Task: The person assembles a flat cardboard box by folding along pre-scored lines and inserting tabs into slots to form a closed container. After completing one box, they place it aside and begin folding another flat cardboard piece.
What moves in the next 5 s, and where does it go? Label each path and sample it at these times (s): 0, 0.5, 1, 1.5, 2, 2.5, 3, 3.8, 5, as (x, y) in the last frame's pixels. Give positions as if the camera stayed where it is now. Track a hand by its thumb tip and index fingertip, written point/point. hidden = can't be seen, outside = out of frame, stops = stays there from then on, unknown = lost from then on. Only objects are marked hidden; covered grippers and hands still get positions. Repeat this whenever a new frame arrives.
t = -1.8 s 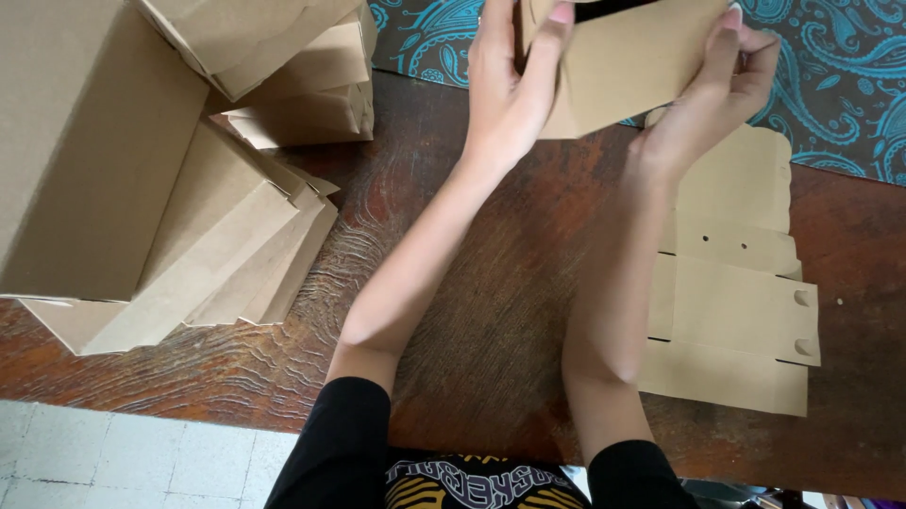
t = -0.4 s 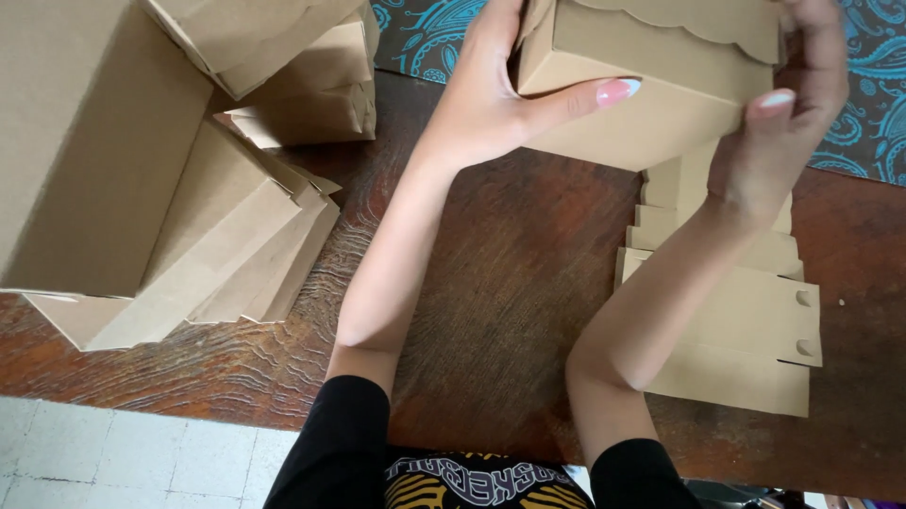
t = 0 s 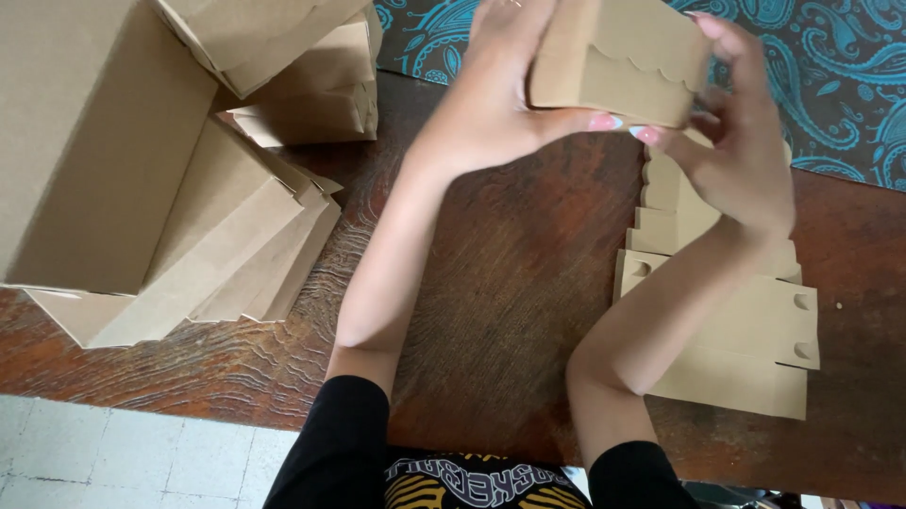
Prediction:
small assembled cardboard box: (620, 59) (486, 50) (447, 53) (441, 36) stops
left hand: (620, 119)/outside (720, 247)/(764, 175) (711, 251)/(742, 189) (684, 320)/(721, 245) (715, 434)/(793, 375) (633, 417)/(702, 360) (394, 267)/(422, 240) (545, 388)/(619, 354) outside/(691, 455)
right hand: (640, 126)/(695, 28) (543, 99)/(549, 31) (488, 109)/(503, 50) (504, 99)/(494, 74) (477, 117)/(460, 75) (477, 115)/(464, 83) (480, 114)/(470, 92) (566, 75)/(578, 52) (648, 131)/(693, 127)

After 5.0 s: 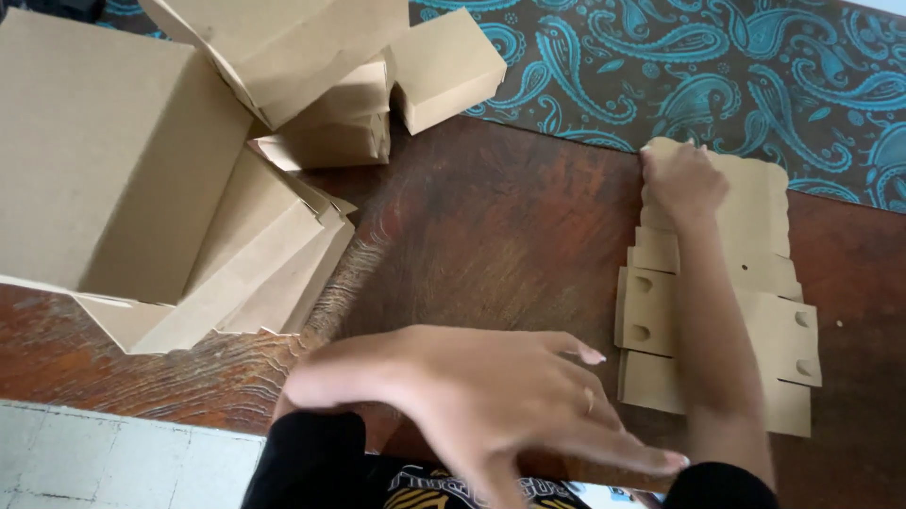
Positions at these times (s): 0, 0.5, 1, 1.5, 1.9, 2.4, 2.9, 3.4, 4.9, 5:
left hand: outside/(679, 459) (501, 403)/(527, 360) (497, 410)/(528, 376) stops
right hand: (645, 153)/(689, 150) (598, 303)/(643, 231) (619, 290)/(650, 241) (616, 302)/(637, 243) (618, 305)/(630, 257) (629, 286)/(649, 254) (684, 161)/(710, 137) (705, 143)/(718, 140) unknown

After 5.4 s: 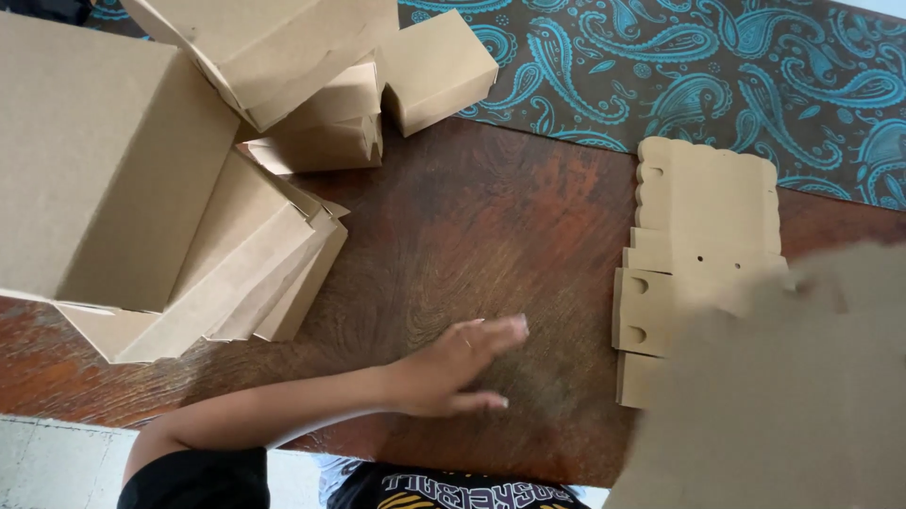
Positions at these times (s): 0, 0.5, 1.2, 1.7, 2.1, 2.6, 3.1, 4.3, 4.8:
flat scalloped cardboard box blank: (786, 389) (624, 285) (530, 241) (524, 236) (519, 232) (510, 236) (510, 236) (519, 256) (521, 252)
left hand: (501, 401)/(523, 330) (497, 367)/(503, 298) (468, 358)/(460, 269) (466, 365)/(481, 299) (466, 349)/(464, 309) (453, 299)/(469, 271) (439, 318)/(476, 303) (443, 318)/(443, 282) (446, 286)/(434, 233)
right hand: (809, 138)/(755, 137) (715, 100)/(666, 108) (554, 310)/(563, 249) (524, 390)/(519, 304) (579, 350)/(553, 320) (556, 325)/(561, 289) (551, 321)/(535, 289) (616, 336)/(616, 319) (596, 308)/(630, 270)

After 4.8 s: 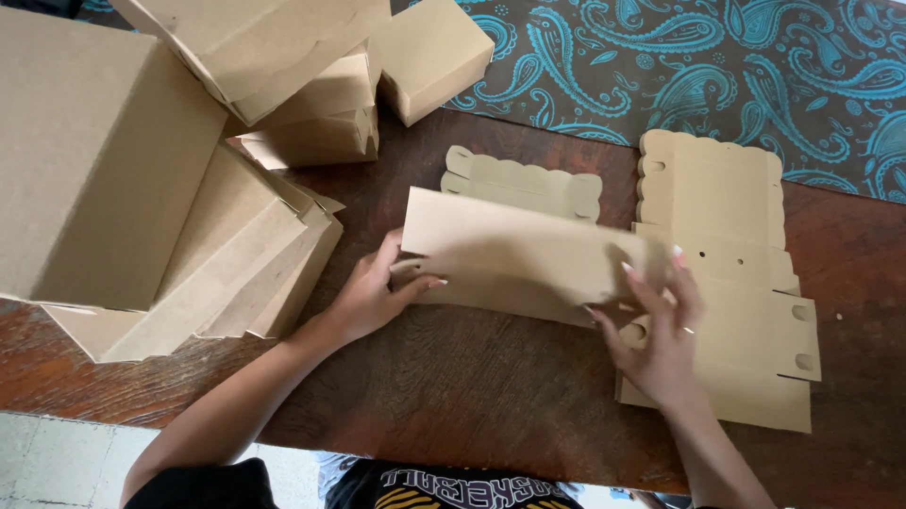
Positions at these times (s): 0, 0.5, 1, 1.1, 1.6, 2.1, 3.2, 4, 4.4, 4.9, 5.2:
flat scalloped cardboard box blank: (518, 254) (516, 248) (514, 245) (514, 246) (514, 245) (516, 248) (557, 240) (524, 250) (518, 238) (517, 233) (510, 238)
left hand: (443, 287)/(430, 234) (446, 300)/(453, 227) (459, 314)/(456, 247) (458, 317)/(457, 250) (456, 308)/(449, 241) (434, 274)/(416, 211) (439, 286)/(437, 275) (432, 272)/(416, 266) (444, 278)/(415, 244) (450, 306)/(427, 246) (439, 299)/(417, 247)
right hand: (596, 310)/(631, 272) (564, 308)/(566, 262) (545, 323)/(551, 266) (544, 324)/(550, 268) (548, 318)/(561, 259) (592, 295)/(644, 235) (711, 300)/(710, 263) (596, 299)/(669, 250) (563, 306)/(605, 256) (567, 304)/(593, 261) (601, 292)/(630, 264)

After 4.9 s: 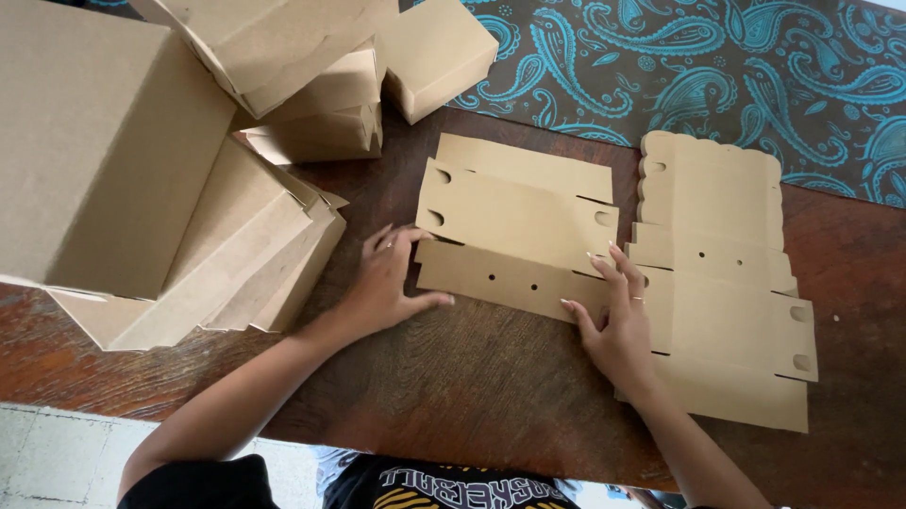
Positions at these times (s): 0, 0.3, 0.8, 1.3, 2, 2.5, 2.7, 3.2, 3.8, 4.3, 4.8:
flat scalloped cardboard box blank: (518, 232) (511, 237) (511, 232) (508, 230) (500, 229) (503, 238) (516, 272) (602, 308) (502, 200) (515, 207) (524, 211)
left hand: (451, 304)/(429, 244) (440, 297)/(419, 245) (440, 285)/(417, 221) (454, 284)/(447, 233) (463, 335)/(470, 265) (452, 321)/(475, 311) (453, 356)/(468, 356) (449, 293)/(437, 255) (428, 265)/(431, 239) (433, 269)/(412, 215) (464, 323)/(422, 220)
right hand: (566, 303)/(593, 261) (601, 291)/(629, 264) (576, 310)/(647, 258) (568, 305)/(617, 249) (517, 353)/(508, 305) (565, 316)/(545, 288) (574, 304)/(557, 274) (627, 288)/(617, 262) (563, 325)/(581, 313) (553, 335)/(582, 336) (534, 327)/(580, 281)

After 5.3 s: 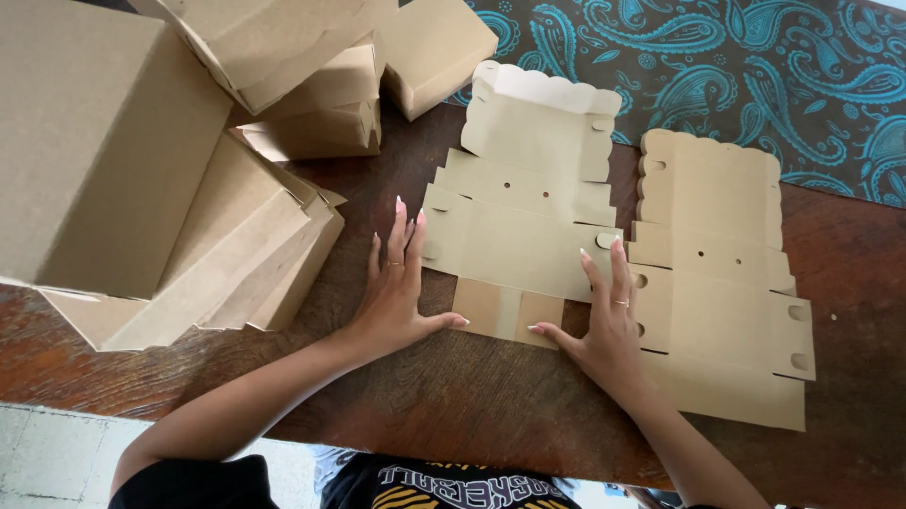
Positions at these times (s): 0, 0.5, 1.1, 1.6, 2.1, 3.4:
left hand: (467, 328)/(426, 217) (477, 336)/(481, 295) (471, 336)/(472, 301) (467, 320)/(429, 215) (480, 374)/(483, 267) (461, 345)/(483, 285)
right hand: (531, 326)/(582, 254) (535, 330)/(542, 289) (536, 348)/(536, 296) (535, 351)/(532, 305) (532, 353)/(529, 312) (532, 342)/(525, 302)

